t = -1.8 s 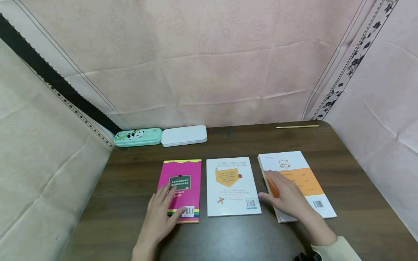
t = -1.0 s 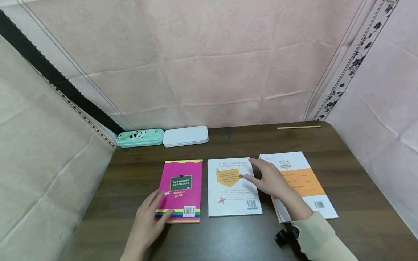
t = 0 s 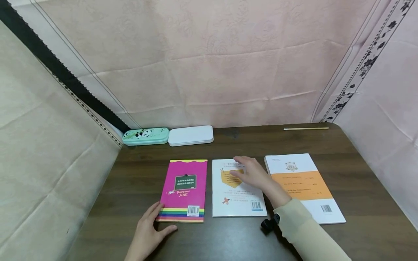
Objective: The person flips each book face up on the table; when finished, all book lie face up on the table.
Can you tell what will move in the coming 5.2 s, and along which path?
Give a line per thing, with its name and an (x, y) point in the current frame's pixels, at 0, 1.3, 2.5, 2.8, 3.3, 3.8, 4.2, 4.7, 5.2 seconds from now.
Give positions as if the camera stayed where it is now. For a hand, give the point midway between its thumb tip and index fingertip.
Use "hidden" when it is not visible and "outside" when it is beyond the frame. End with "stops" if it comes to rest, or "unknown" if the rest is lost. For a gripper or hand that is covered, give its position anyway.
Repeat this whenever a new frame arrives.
pink ABC book: (185, 189) (185, 189) (186, 190) (184, 189) (186, 180) (184, 173) (183, 175) (194, 187) (192, 194)
left hand: (168, 213) (172, 208) (171, 210) (168, 212) (166, 210) (161, 205) (163, 202) (163, 198) (161, 202)
right hand: (230, 165) (207, 164) (202, 164) (203, 162) (202, 153) (202, 146) (204, 143) (202, 151) (210, 167)

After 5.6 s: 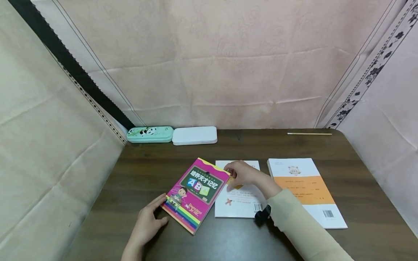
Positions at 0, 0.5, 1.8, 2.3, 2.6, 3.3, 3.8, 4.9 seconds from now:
pink ABC book: (197, 194) (193, 194) (187, 186) stops
white cartoon cat book: (240, 189) (240, 189) (240, 189) (240, 189) (240, 189) (240, 189) (241, 187) (242, 177)
left hand: (166, 206) (170, 209) (171, 204) (184, 198) (189, 198) (222, 209) (223, 206) (219, 197)
right hand: (222, 181) (217, 175) (207, 160) (223, 159) (232, 159) (251, 163) (252, 163) (262, 155)

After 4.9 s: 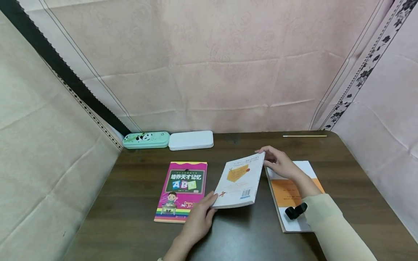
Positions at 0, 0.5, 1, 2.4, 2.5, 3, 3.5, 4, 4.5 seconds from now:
white cartoon cat book: (238, 181) (236, 172) (237, 184) (235, 193) (235, 193) (237, 194) (238, 190) stops
left hand: (216, 201) (217, 197) (218, 198) (210, 198) (211, 199) (215, 205) (220, 205) (220, 204) (224, 201)
right hand: (257, 157) (256, 147) (244, 148) (260, 180) (260, 181) (259, 176) (255, 169) (255, 167) (268, 161)

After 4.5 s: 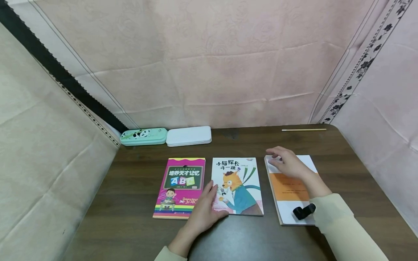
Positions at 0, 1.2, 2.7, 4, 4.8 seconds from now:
white and orange book: (299, 188) (299, 188) (298, 188) (297, 174) (285, 164)
left hand: (223, 198) (262, 206) (275, 210) (268, 195) (257, 187)
right hand: (266, 156) (295, 156) (310, 161) (317, 151) (310, 138)

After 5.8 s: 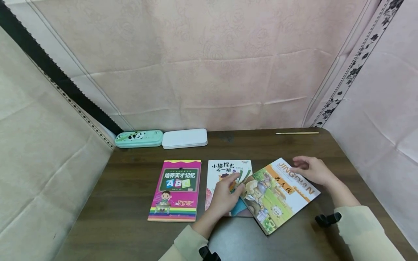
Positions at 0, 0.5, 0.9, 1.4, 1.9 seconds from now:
white and orange book: (278, 194) (277, 194) (278, 191) (285, 188) (288, 187)
left hand: (241, 179) (245, 184) (251, 189) (263, 192) (265, 193)
right hand: (290, 165) (308, 187) (304, 171) (296, 162) (295, 159)

